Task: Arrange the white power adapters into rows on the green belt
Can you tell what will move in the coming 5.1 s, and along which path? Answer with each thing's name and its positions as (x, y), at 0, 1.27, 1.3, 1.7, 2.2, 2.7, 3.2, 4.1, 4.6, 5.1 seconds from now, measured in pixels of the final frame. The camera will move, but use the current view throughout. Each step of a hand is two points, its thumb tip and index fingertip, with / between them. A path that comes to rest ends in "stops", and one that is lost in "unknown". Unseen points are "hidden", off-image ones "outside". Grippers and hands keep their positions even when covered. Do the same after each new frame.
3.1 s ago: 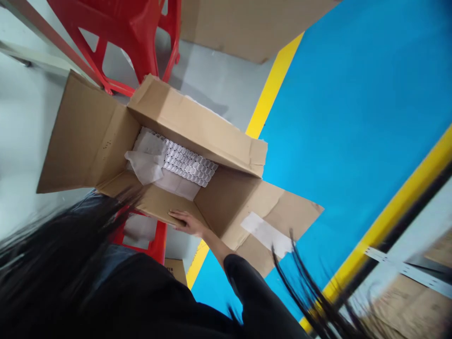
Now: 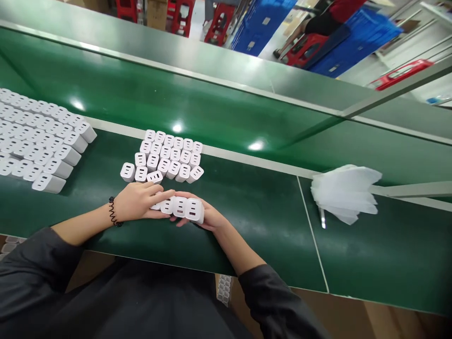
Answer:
row of white power adapters: (175, 206) (161, 201) (161, 201) (161, 201) (161, 201) (160, 200) (180, 206) (184, 199) stops
pair of white power adapters: (188, 209) (188, 234) (188, 233) (188, 232) (186, 227) (185, 226) (208, 208) (214, 208) (217, 210) (213, 202)
left hand: (169, 213)/(172, 193) (189, 257)/(191, 221) (189, 254)/(191, 221) (179, 232)/(195, 224) (180, 225)/(200, 231) (163, 213)/(164, 195) (186, 222)/(186, 207) (160, 191)/(161, 177) (166, 196)/(166, 178) (184, 212)/(195, 197)
right hand: (185, 209)/(172, 193) (190, 240)/(202, 224) (190, 240)/(201, 224) (191, 245)/(197, 224) (183, 230)/(185, 212) (181, 231)/(176, 220) (199, 215)/(198, 199) (204, 213)/(200, 191) (208, 215)/(205, 193) (200, 206)/(197, 188)

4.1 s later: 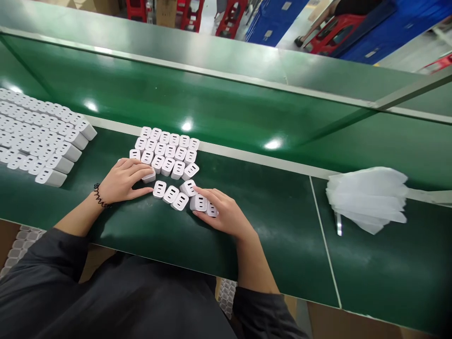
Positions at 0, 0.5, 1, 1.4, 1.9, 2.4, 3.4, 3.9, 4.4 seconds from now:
row of white power adapters: (174, 195) (174, 195) (174, 195) (170, 181) (170, 177) (172, 179) (171, 174) (166, 175) hidden
pair of white power adapters: (205, 205) (209, 208) (204, 199) (206, 202) (206, 201) (201, 204) (206, 187) (197, 186) hidden
left hand: (152, 187)/(153, 173) (157, 192)/(157, 174) (176, 208)/(186, 193) (171, 192)/(179, 177) (175, 190)/(182, 172) (183, 194)/(191, 188) (176, 193)/(185, 188) (176, 195)/(187, 191) (227, 260)/(251, 272)
right hand: (196, 210)/(192, 188) (199, 213)/(197, 190) (192, 203)/(189, 185) (197, 209)/(195, 185) (205, 208)/(201, 192) (196, 212)/(191, 192) (206, 199)/(204, 185) (197, 199)/(203, 182) (264, 297)/(261, 292)

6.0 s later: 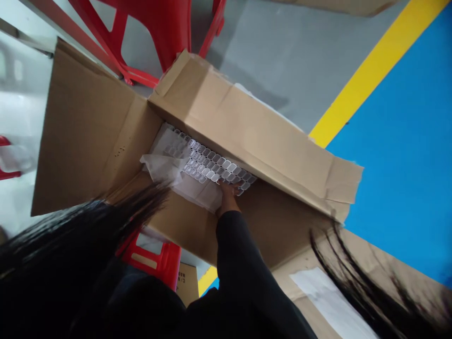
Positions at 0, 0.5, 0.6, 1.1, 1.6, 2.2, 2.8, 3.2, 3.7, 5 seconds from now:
row of white power adapters: hidden (206, 214) (193, 235) hidden outside outside outside outside outside outside

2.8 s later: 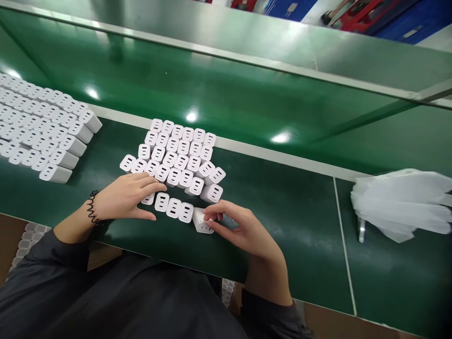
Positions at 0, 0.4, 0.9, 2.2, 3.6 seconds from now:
row of white power adapters: (168, 205) (169, 206) (172, 207) (169, 198) (176, 197)
left hand: (158, 214)/(163, 189) (161, 211)/(166, 188) (174, 216)/(181, 202) (170, 204)/(179, 185) (138, 156)/(137, 136)
right hand: (210, 220)/(204, 217) (198, 236)/(195, 220) (210, 232)/(198, 226) (197, 250)/(196, 229) (188, 214)/(194, 190)

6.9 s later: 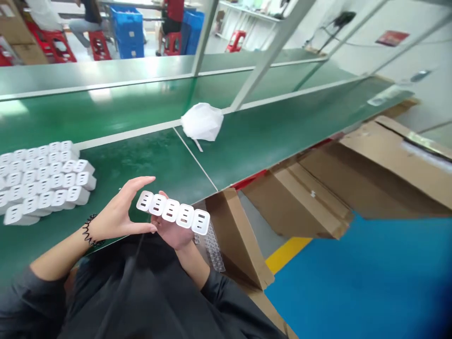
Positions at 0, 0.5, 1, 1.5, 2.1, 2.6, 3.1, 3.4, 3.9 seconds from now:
row of white power adapters: (172, 211) (58, 234) (55, 237) (82, 227) (90, 216) (81, 217) (78, 217) (64, 219) (66, 220)
left hand: (156, 227)/(153, 180) (67, 243)/(45, 212) (57, 267)/(47, 220) (51, 244)/(71, 208) (84, 216)/(90, 202) (76, 222)/(81, 204) (77, 232)/(77, 207) (56, 241)/(37, 213) (19, 243)/(36, 226)
right hand: (190, 206)/(158, 192) (69, 226)/(57, 228) (59, 236)/(73, 213) (76, 252)/(100, 210) (113, 215)/(117, 196) (107, 212)/(106, 206) (95, 222)/(93, 200) (85, 225)/(73, 208) (83, 223)/(73, 213)

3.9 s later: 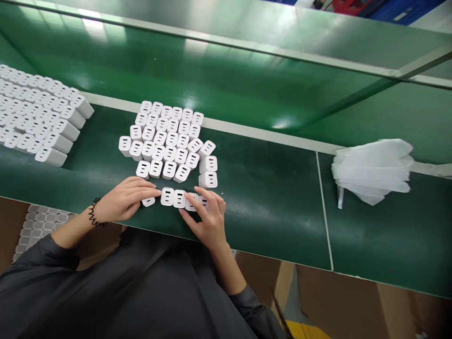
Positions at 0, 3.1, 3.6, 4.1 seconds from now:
row of white power adapters: (179, 199) hidden hidden (190, 201)

